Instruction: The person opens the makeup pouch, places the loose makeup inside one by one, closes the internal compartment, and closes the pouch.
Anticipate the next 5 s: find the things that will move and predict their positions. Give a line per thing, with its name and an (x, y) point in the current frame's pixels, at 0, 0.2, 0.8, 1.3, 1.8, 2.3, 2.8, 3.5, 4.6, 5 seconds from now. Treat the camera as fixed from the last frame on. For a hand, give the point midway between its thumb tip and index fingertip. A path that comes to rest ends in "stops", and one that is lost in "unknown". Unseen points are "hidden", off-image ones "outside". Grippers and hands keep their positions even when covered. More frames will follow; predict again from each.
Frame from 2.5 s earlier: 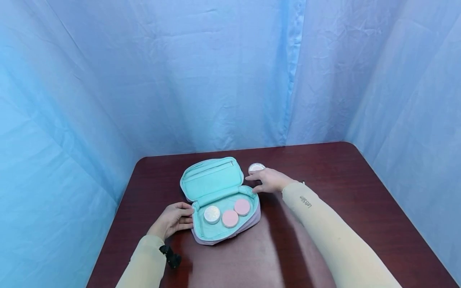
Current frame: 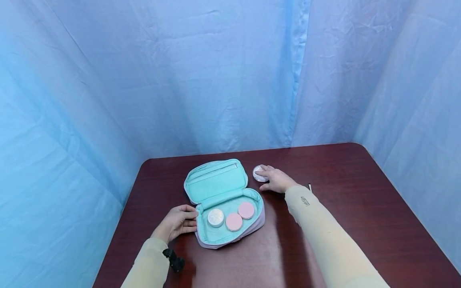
white-rimmed powder compact: (261, 174) (261, 174) (261, 174) (260, 173) (260, 173) (260, 175) (261, 177) (267, 175) (252, 183) (243, 192)
right hand: (259, 180) (259, 179) (257, 176) (256, 177) (257, 177) (258, 177) (260, 178) (266, 176) (252, 184) (244, 193)

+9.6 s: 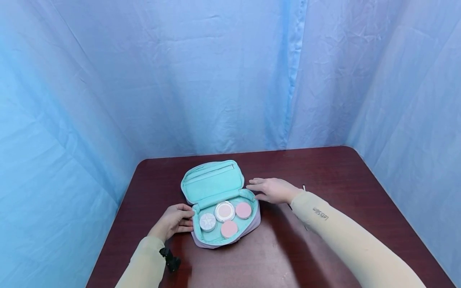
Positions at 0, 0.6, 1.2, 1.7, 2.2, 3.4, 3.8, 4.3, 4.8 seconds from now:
thin pink makeup brush: (304, 189) (304, 189) (304, 189) (304, 189) (308, 207) (311, 205) (314, 202) stops
right hand: (252, 193) (270, 190) (281, 192) (286, 193) (297, 196) (307, 201) (311, 198) (314, 199) (314, 202)

